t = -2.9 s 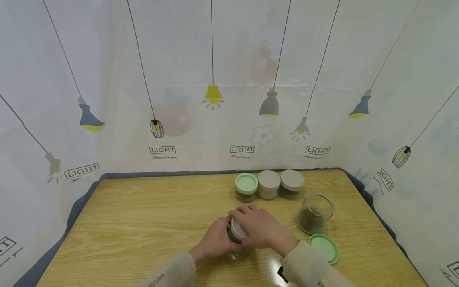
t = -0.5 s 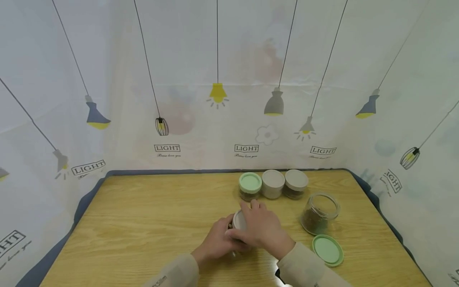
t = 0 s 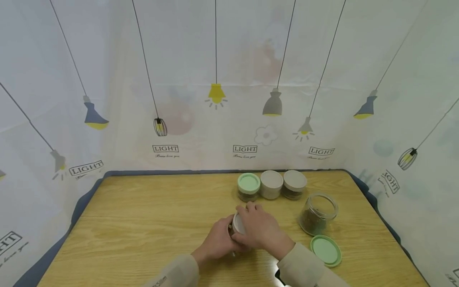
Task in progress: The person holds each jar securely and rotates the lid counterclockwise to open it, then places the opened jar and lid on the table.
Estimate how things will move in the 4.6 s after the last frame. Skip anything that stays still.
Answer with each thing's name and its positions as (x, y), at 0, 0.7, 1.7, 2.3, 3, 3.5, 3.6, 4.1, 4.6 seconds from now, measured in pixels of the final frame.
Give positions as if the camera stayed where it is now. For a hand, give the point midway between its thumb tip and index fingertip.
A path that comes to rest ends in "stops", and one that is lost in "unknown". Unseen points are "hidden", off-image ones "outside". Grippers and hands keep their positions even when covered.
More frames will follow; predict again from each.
small glass jar of dark beans (white-lid jar): (232, 230) (232, 229) (236, 237) (239, 236) (248, 227) (254, 223) (255, 223) (266, 221) (274, 222)
white screw lid: (240, 224) (242, 222) (242, 227) (246, 222) (274, 228) (286, 236) (288, 238) (294, 248) (301, 252)
left hand: (247, 225) (247, 223) (248, 226) (248, 225) (251, 220) (256, 216) (257, 216) (267, 216) (275, 216)
right hand: (236, 218) (234, 213) (238, 223) (242, 218) (266, 226) (277, 232) (278, 234) (285, 244) (292, 246)

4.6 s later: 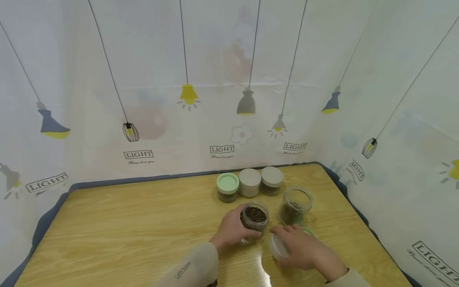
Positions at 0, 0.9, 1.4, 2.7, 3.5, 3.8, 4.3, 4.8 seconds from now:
small glass jar of dark beans (white-lid jar): (254, 219) (255, 218) (257, 216) (268, 218) (267, 213) stops
white screw lid: (280, 246) (278, 249) (277, 250) (275, 249) (266, 250) stops
left hand: (255, 214) (256, 213) (257, 211) (267, 214) (251, 219) (234, 217) (221, 207) (222, 196)
right hand: (272, 241) (271, 243) (270, 244) (271, 247) (270, 241) (258, 231) (239, 223) (229, 222)

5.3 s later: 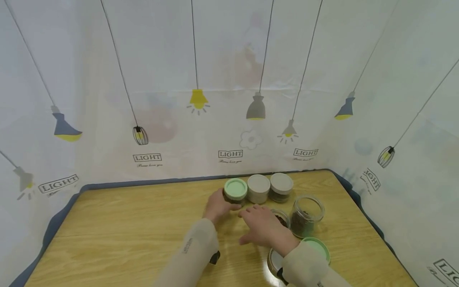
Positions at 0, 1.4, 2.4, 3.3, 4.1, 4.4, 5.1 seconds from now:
small glass jar of dark beans (green-lid jar): (235, 201) (230, 203) (215, 233) (207, 237) (203, 240) (204, 246) (208, 242)
small mint green screw lid: (235, 188) (232, 191) (220, 219) (217, 228) (213, 231) (213, 236) (217, 234)
left hand: (234, 194) (233, 195) (222, 219) (222, 228) (220, 232) (220, 235) (224, 233)
right hand: (238, 225) (241, 222) (226, 217) (214, 223) (214, 227) (212, 232) (216, 223)

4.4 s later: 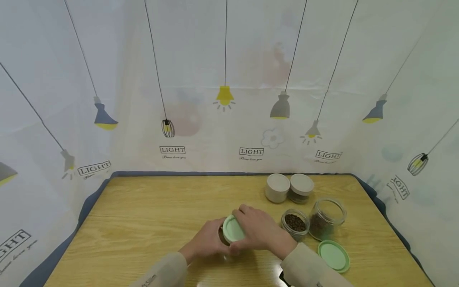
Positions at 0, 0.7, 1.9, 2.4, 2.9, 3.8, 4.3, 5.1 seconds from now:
small glass jar of dark beans (green-lid jar): (224, 238) (227, 235) (230, 236) (230, 235) (229, 230) (231, 235) (230, 229) (232, 235)
right hand: (231, 226) (237, 217) (235, 229) (235, 214) (236, 220) (236, 228) (234, 216) (237, 229)

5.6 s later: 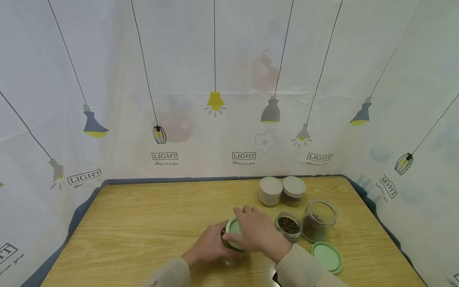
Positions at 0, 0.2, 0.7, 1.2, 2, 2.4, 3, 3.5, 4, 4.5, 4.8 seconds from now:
right hand: (230, 220) (233, 219) (232, 226) (232, 232) (230, 223) (231, 226) (228, 229) (230, 221) (230, 224) (231, 232) (232, 234)

